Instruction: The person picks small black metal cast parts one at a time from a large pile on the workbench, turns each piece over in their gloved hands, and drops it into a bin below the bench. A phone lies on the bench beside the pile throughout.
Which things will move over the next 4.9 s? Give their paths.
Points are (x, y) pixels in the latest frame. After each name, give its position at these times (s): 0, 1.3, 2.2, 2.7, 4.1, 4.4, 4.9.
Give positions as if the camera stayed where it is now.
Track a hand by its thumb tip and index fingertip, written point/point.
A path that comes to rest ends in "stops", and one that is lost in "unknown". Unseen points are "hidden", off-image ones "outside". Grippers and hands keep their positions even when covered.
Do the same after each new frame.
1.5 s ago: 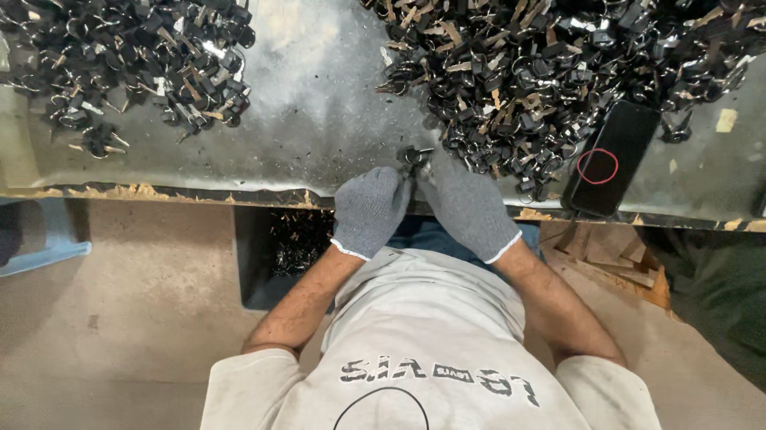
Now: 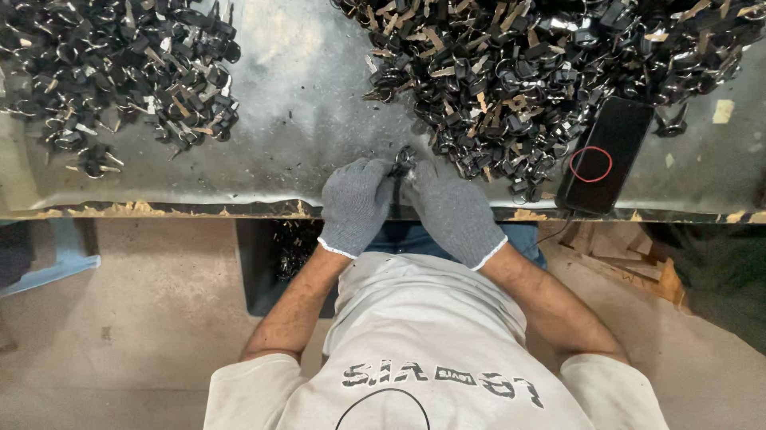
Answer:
black-headed keys on a ring: (403, 161) (403, 174) (233, 101) stops
black-headed keys on a ring: hidden hidden hidden (423, 167) (397, 161) (407, 159) (405, 159)
left hand: (387, 179)/(388, 167) (392, 182)/(383, 176) (354, 132)/(348, 114) (409, 180)/(409, 155) (385, 179)/(386, 150) (388, 180)/(398, 161) (390, 182)/(379, 181)
right hand: (412, 193)/(426, 169) (418, 193)/(428, 173) (408, 191)/(422, 161) (412, 208)/(425, 192) (419, 181)/(426, 177) (404, 193)/(412, 178) (424, 191)/(434, 180)

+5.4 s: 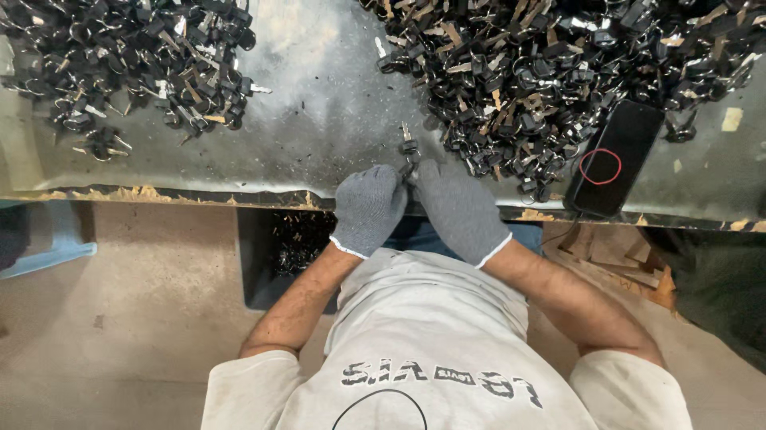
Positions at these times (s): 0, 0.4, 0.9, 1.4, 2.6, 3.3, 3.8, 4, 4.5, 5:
small metal hand tool: (414, 174) (420, 181) (430, 169) hidden (426, 171) (429, 182) (438, 173) (422, 161) stops
black-headed keys on a ring: (409, 152) (410, 153) (417, 154) (418, 141) (418, 161) (255, 47) stops
left hand: (400, 185)/(392, 185) (406, 189)/(398, 189) (399, 155)/(406, 139) (400, 168)/(400, 157) (409, 180)/(401, 181) (425, 112)/(410, 105) (412, 167)/(397, 137) (410, 164)/(410, 152) (407, 168)/(410, 157) (402, 172)/(405, 145)
right hand: (423, 187)/(432, 173) (411, 198)/(414, 189) (428, 182)/(443, 165) (421, 166)/(428, 149) (431, 183)/(441, 157) (428, 192)/(441, 170) (437, 185)/(446, 141) (426, 174)/(439, 154) (430, 168)/(435, 160) (416, 176)/(427, 148)

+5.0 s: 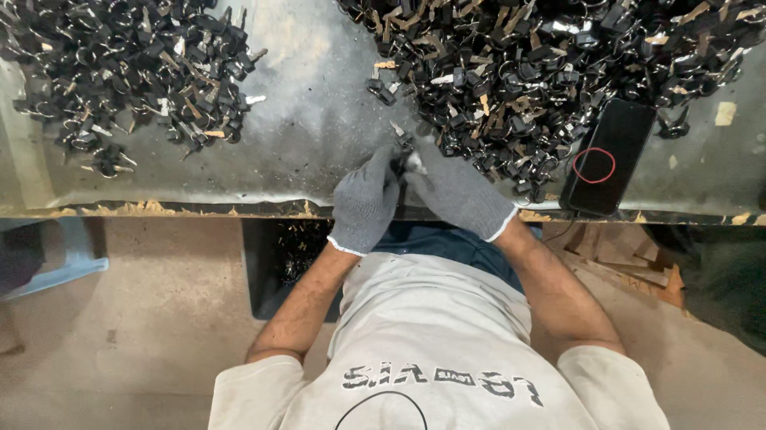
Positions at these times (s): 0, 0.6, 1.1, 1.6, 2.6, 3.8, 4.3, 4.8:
small metal hand tool: (413, 162) (411, 179) (434, 171) hidden hidden (403, 178) (417, 176) hidden
black-headed keys on a ring: (402, 143) (408, 162) (416, 155) (408, 155) (415, 152) (404, 153) (406, 157) (409, 151)
left hand: (394, 178)/(395, 152) (401, 190)/(392, 189) (400, 170)/(396, 142) (390, 178)/(395, 162) (390, 181)/(399, 159) (387, 187)/(388, 155) (390, 181)/(387, 161) (389, 179)/(392, 157)
right hand: (408, 182)/(418, 154) (415, 200)/(425, 184) (432, 186)/(447, 176) (421, 175)/(426, 170) (418, 181)/(428, 181) (404, 193)/(415, 184) (419, 187)/(431, 144) (420, 180)/(421, 171)

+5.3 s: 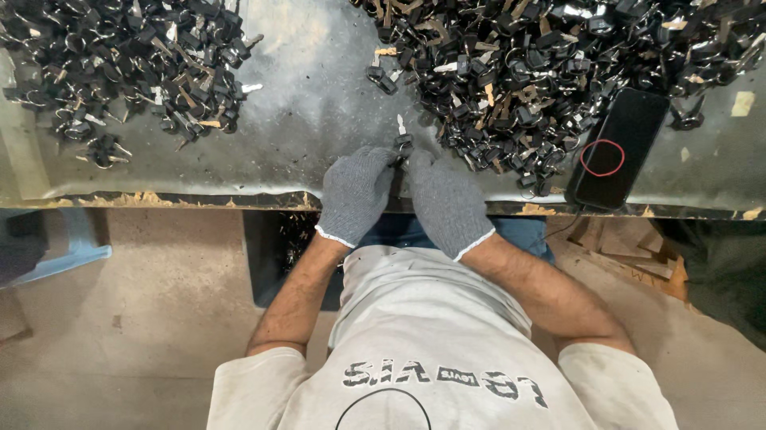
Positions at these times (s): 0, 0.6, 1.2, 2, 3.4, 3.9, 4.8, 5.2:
small metal hand tool: hidden (420, 162) (439, 152) (441, 165) (466, 171) (456, 163) hidden hidden
black-headed keys on a ring: (383, 78) (383, 78) (383, 78) (383, 78) (395, 97) (399, 97) (413, 128) (416, 127)
left hand: (390, 173)/(397, 156) (389, 172)/(392, 155) (398, 174)/(395, 157) (335, 103)/(315, 71) (386, 115)/(370, 74) (388, 119)/(386, 101) (403, 141)/(406, 124) (403, 152)/(406, 132)
right hand: (420, 169)/(427, 160) (419, 174)/(428, 158) (408, 169)/(443, 128) (421, 180)/(443, 142) (451, 172)/(468, 149) (442, 172)/(463, 144) (431, 155)/(448, 112) (432, 141)/(446, 141)

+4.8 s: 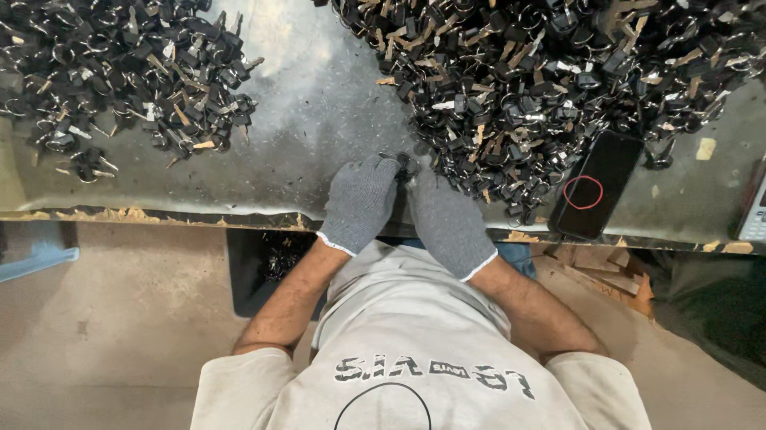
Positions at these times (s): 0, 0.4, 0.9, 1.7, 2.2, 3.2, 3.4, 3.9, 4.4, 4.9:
small metal hand tool: hidden hidden (413, 188) (409, 191) hidden hidden (405, 191) (430, 183) (421, 179) (412, 176)
left hand: (392, 181)/(395, 165) (390, 190)/(395, 171) (393, 185)/(383, 158) (390, 184)/(382, 142) (391, 185)/(396, 169) (397, 198)/(389, 192) (398, 197)/(386, 198) (406, 180)/(403, 163) (389, 184)/(392, 172) (393, 191)/(394, 171)
right hand: (418, 194)/(435, 155) (419, 182)/(433, 182) (413, 199)/(425, 186) (418, 196)/(428, 187) (420, 190)/(425, 161) (412, 197)/(425, 193) (406, 208)/(415, 182) (427, 198)/(445, 193) (417, 184)/(425, 175) (404, 195)/(418, 173)

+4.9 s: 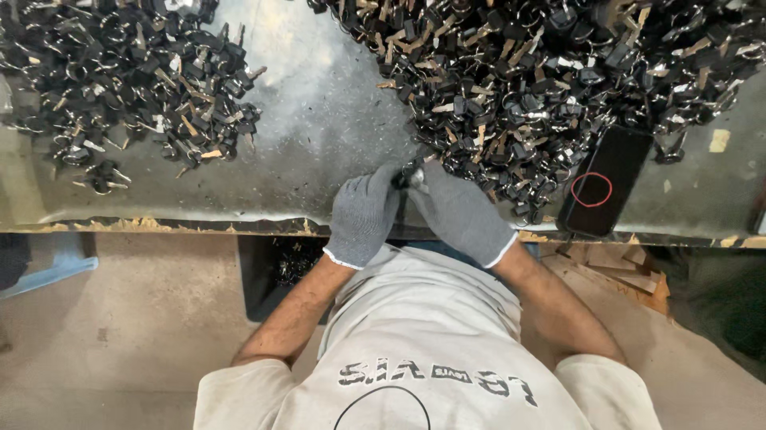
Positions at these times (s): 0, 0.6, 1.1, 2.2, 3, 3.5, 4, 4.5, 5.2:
small metal hand tool: (416, 177) (412, 196) (417, 207) hidden (449, 212) (422, 197) (420, 192) (418, 186) hidden
black-headed keys on a ring: hidden hidden hidden (402, 173) (414, 183) (390, 166) (411, 170) (411, 175) (407, 177)
left hand: (398, 192)/(398, 172) (393, 193)/(385, 195) (422, 155)/(429, 140) (395, 198)/(397, 184) (395, 190)/(403, 178) (398, 192)/(393, 176) stops
right hand: (409, 196)/(423, 173) (412, 214)/(422, 199) (420, 218)/(435, 199) (425, 193)/(437, 182) (446, 222)/(457, 205) (420, 209)/(434, 186) (419, 194)/(426, 190) (421, 197)/(430, 180) (418, 194)/(426, 182)

